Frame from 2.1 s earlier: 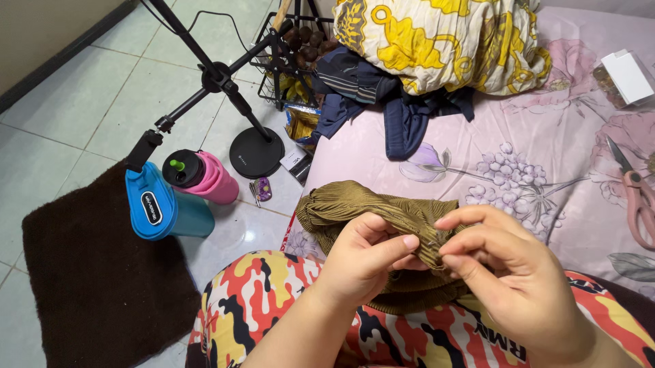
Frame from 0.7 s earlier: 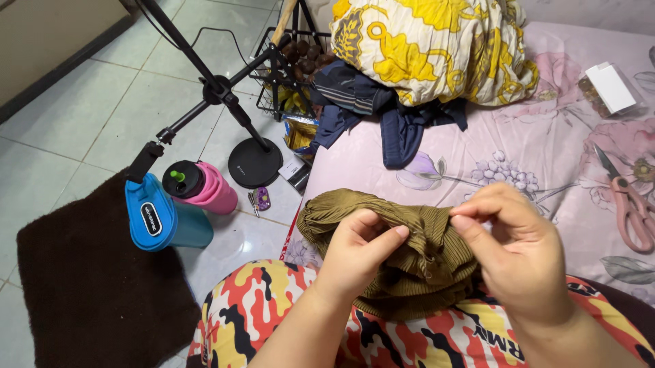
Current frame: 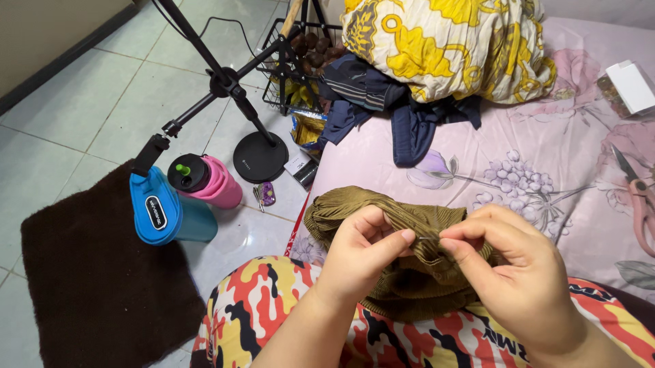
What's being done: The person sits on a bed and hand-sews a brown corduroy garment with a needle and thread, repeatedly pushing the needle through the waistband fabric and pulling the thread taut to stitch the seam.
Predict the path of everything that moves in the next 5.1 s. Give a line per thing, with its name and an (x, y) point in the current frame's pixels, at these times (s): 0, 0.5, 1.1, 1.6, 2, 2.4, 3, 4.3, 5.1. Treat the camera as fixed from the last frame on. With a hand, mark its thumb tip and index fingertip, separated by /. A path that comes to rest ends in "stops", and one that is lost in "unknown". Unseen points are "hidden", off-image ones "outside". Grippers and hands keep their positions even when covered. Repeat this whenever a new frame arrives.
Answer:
left hand: (409, 233)/(406, 231) (408, 229)/(416, 218) (411, 230)/(420, 221) (415, 234)/(424, 223) (417, 233)/(425, 222) (417, 232)/(421, 223) (416, 234)/(420, 224) (412, 236)/(418, 241) (414, 248)/(417, 242)
right hand: (448, 243)/(447, 237) (444, 248)/(444, 247) (447, 248)/(446, 246) (446, 248)/(447, 247) (447, 243)/(450, 240) (447, 250)/(449, 241) (451, 249)/(436, 234) (449, 238)/(460, 235) (442, 237)/(448, 236)

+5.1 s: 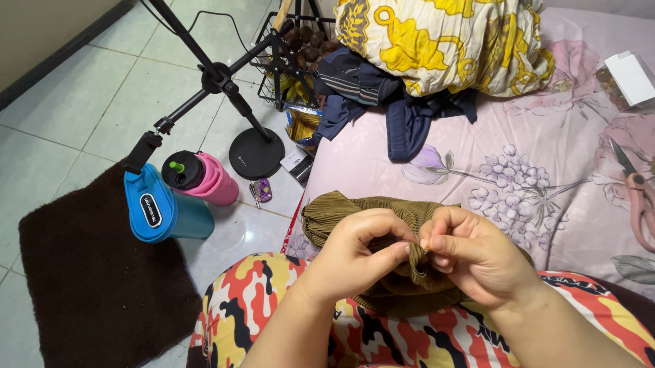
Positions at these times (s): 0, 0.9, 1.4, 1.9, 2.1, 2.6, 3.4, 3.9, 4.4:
sewing needle with white thread: (421, 246) (421, 239) (404, 253) (414, 258) (419, 268) (426, 267) (437, 272) (455, 292) (450, 298)
left hand: (405, 250)/(408, 244) (399, 245)/(401, 238) (395, 239)/(391, 246) (400, 252)/(400, 255) (406, 262)/(404, 268) (412, 274)/(413, 280) (417, 299)/(420, 278) (411, 304)/(409, 296) (408, 322)/(416, 304)
right hand: (435, 238)/(441, 237) (452, 253)/(469, 230) (441, 254)/(446, 254) (454, 250)/(459, 258) (447, 259)/(425, 237) (439, 282)/(430, 270) (448, 268)/(446, 270) (481, 300)/(486, 285) (470, 315)/(478, 297)

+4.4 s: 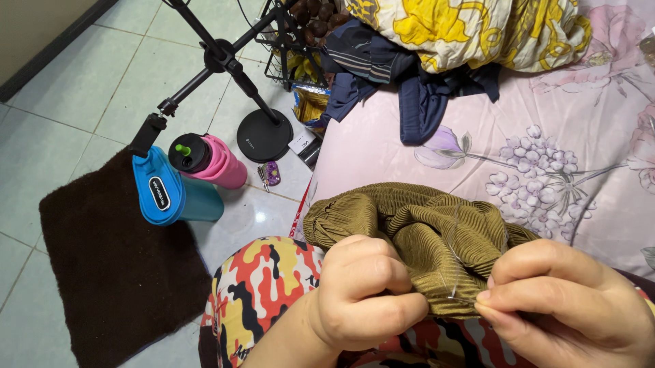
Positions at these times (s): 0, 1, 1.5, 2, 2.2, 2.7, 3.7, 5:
brown corduroy garment: (420, 243) (421, 244) (424, 241) (417, 236) (419, 236) (422, 238) (424, 243) (431, 251)
sewing needle with white thread: (463, 298) (462, 298) (460, 296) (453, 275) (453, 276) (455, 273) (445, 263) (424, 210)
left hand: (416, 324)/(424, 306) (417, 318)/(423, 304) (432, 311)/(430, 295) (441, 298)/(431, 297) (442, 294)/(441, 293) (445, 290)/(443, 289) (436, 278)/(437, 276) (408, 203)/(409, 207)
right hand: (484, 317)/(493, 299) (486, 313)/(489, 298) (479, 301)/(485, 302) (468, 284)/(477, 291) (466, 281)/(477, 287) (468, 277)/(469, 285) (459, 275)/(459, 275) (622, 206)/(616, 206)

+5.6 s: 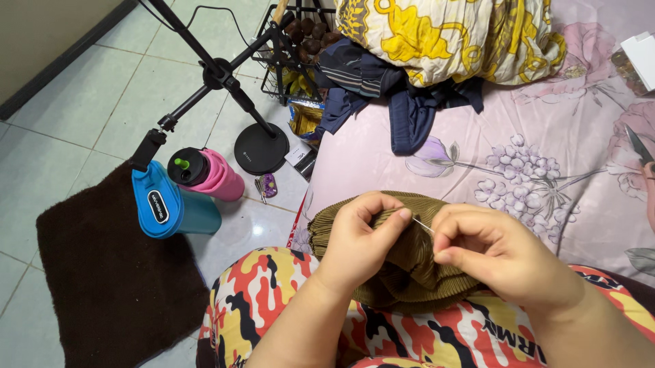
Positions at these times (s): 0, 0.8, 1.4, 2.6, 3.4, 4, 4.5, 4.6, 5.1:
brown corduroy garment: (407, 251) (427, 251) (420, 252) (426, 252) (437, 253) (438, 254) (429, 254) stops
sewing needle with white thread: (423, 226) (402, 230) (422, 238) (435, 244) (457, 224) (448, 220) (422, 227) (423, 228) (428, 228)
left hand: (407, 215)/(406, 216) (385, 208)/(391, 209) (398, 233)/(390, 227) (409, 248)/(424, 235) (403, 231)/(408, 225) (391, 231)/(400, 225) (393, 237)/(406, 225) (396, 238)/(409, 226) (390, 235)/(395, 224)
right hand: (441, 258)/(444, 259) (526, 228)/(533, 234) (447, 247)/(449, 245) (451, 243)/(451, 246) (601, 184)/(556, 176) (590, 186)/(567, 170) (459, 230)/(458, 210) (441, 239)/(440, 217) (444, 231)/(442, 228)

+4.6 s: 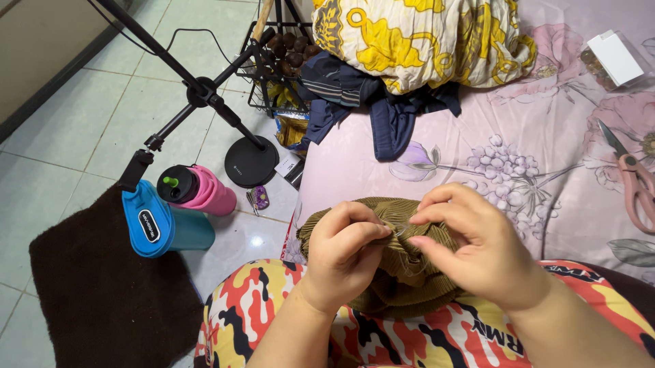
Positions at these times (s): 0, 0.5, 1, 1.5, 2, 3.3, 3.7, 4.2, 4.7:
sewing needle with white thread: (399, 232) (406, 231) (419, 217) (424, 224) (421, 221) (382, 230) (397, 225) (466, 232) (462, 272)
left hand: (374, 242)/(385, 230) (368, 240)/(371, 229) (362, 239)/(373, 231) (356, 244)/(363, 241) (369, 248)/(374, 250) (375, 225)/(375, 216) (377, 223)/(375, 217) (355, 203)/(353, 204) (333, 185)/(330, 186)
right hand: (418, 241)/(415, 220) (422, 233)/(420, 230) (508, 202)/(488, 197) (538, 195)/(519, 194) (525, 165)/(504, 160) (393, 247)/(396, 230) (423, 232)/(421, 233) (591, 273)/(588, 278) (518, 287)/(504, 270)

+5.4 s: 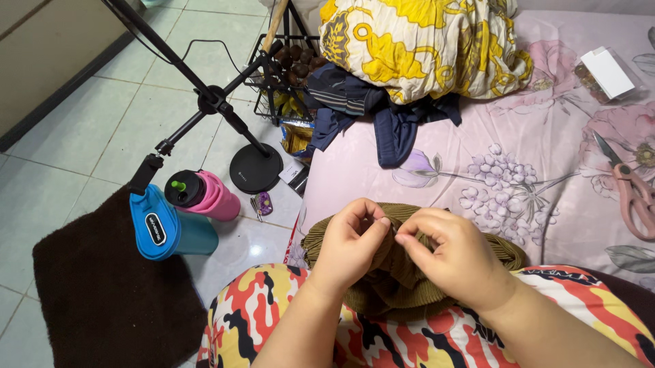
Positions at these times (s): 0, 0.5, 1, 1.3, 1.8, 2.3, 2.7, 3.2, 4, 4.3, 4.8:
brown corduroy garment: (397, 261) (402, 262) (411, 259) (413, 257) (414, 258) (418, 258) (403, 259) (408, 255) (415, 253) (413, 253) (405, 255)
sewing needle with white thread: (395, 232) (399, 235) (407, 269) (403, 270) (418, 272) (413, 268) (420, 242) (423, 236) (409, 229) (409, 228) (420, 234)
left hand: (386, 221)/(383, 223) (387, 227)/(386, 227) (396, 253)/(395, 255) (394, 255)/(399, 259) (405, 268)/(402, 269) (400, 251)/(399, 253) (405, 241)/(412, 234) (394, 230)/(398, 229) (385, 221)/(392, 219) (385, 222)/(391, 219) (394, 230)/(399, 223)
right hand: (401, 241)/(405, 237) (408, 242)/(400, 230) (486, 250)/(493, 251) (491, 253)/(493, 254) (513, 230)/(523, 234) (479, 235)/(481, 221) (419, 259)/(429, 247) (476, 245)/(468, 214) (469, 214)/(446, 179) (467, 215)/(453, 187) (457, 240)/(451, 240)

